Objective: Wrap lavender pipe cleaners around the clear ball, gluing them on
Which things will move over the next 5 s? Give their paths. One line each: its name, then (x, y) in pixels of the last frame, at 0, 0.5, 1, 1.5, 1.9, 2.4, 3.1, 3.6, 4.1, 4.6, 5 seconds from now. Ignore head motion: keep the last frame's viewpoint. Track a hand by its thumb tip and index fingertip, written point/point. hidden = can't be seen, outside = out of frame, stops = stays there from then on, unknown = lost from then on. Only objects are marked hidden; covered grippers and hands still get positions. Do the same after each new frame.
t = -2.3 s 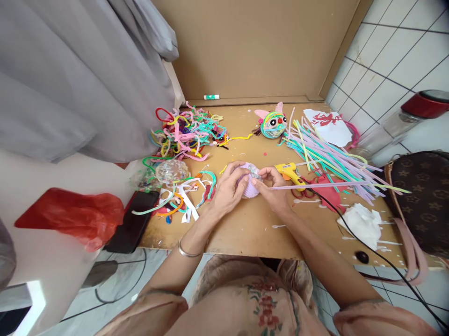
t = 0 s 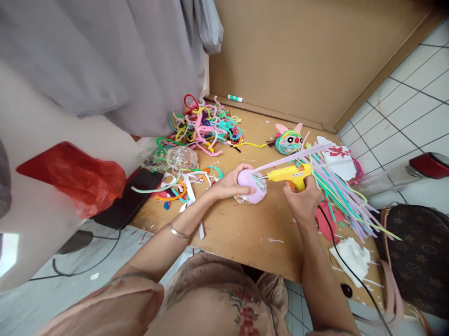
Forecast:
yellow hot glue gun: (290, 175) (289, 176) (287, 176) (286, 176) (286, 176) (287, 176) (286, 176) (286, 175) (292, 174) (285, 185) (298, 187)
lavender pipe cleaner: (293, 157) (273, 177) (274, 184) (281, 190) (279, 188) (274, 195) (275, 189) (272, 193) (274, 193) (279, 190) (303, 199)
right hand: (286, 182)/(295, 182) (284, 185)/(292, 184) (282, 186)/(291, 184) (283, 185)/(291, 186) (283, 187)/(292, 186) (284, 185)/(293, 187) (285, 186)/(296, 188) (284, 187)/(294, 188) (285, 182)/(296, 187) (282, 187)/(291, 189) (267, 187)/(258, 186)

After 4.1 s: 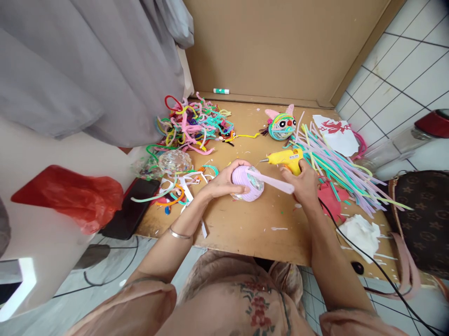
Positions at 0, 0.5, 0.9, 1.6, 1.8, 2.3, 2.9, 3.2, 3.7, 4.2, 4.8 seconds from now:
yellow hot glue gun: (287, 159) (283, 171) (289, 172) stops
lavender pipe cleaner: (271, 181) (275, 177) (296, 184) (309, 195) (310, 196) (307, 197) stops
right hand: (282, 168)/(294, 172) (281, 173)/(291, 174) (257, 177)/(249, 177) (258, 181)/(259, 184) (257, 182)/(258, 186) stops

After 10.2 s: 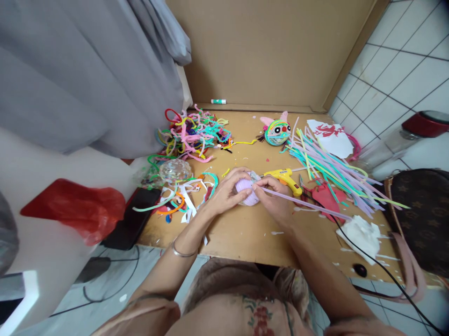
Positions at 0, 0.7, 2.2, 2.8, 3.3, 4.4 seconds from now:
lavender pipe cleaner: (303, 203) (303, 202) (303, 204) (303, 204) (303, 205) (267, 229)
left hand: (251, 191)/(252, 181) (251, 192)/(248, 183) (251, 192)/(252, 182) (250, 192)/(252, 183) (251, 193)/(252, 182) (253, 201)/(250, 180)
right hand: (255, 186)/(256, 190) (255, 187)/(256, 190) (255, 186)/(256, 190) (255, 186)/(256, 190) (256, 186)/(257, 191) (254, 190)/(250, 180)

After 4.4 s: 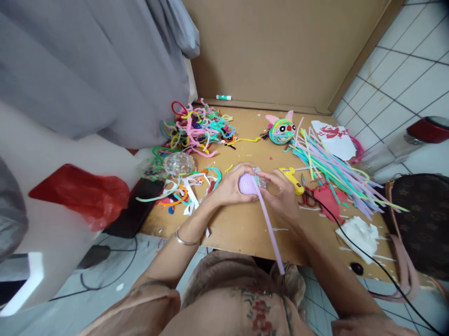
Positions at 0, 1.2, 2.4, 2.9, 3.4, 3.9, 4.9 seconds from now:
clear ball wrapped in lavender pipe cleaners: (251, 183) (246, 183) (245, 189) stops
yellow hot glue gun: (290, 176) (281, 174) (278, 161) (277, 162) (277, 162) (279, 159) (286, 175)
lavender pipe cleaner: (269, 224) (224, 186) (233, 196) (226, 194) (225, 193) (228, 195) (293, 197)
left hand: (256, 197)/(254, 176) (246, 190)/(243, 170) (246, 197)/(247, 177) (245, 198)/(246, 176) (245, 198)/(246, 177) (245, 198)/(246, 177) (248, 201)/(250, 179)
right hand: (258, 186)/(254, 176) (276, 180)/(291, 177) (277, 171)/(285, 164) (277, 172)/(284, 165) (277, 172)/(284, 165) (278, 169)/(285, 163) (261, 188)/(254, 189)

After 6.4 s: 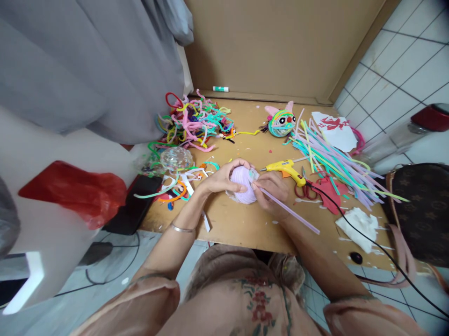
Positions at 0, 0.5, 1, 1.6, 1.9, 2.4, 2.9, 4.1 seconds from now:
left hand: (247, 194)/(248, 171) (247, 193)/(248, 171) (251, 192)/(250, 171) (250, 190)/(250, 169) (251, 188)/(251, 170) (252, 185)/(253, 174) (252, 186)/(256, 178) (258, 203)/(255, 177)

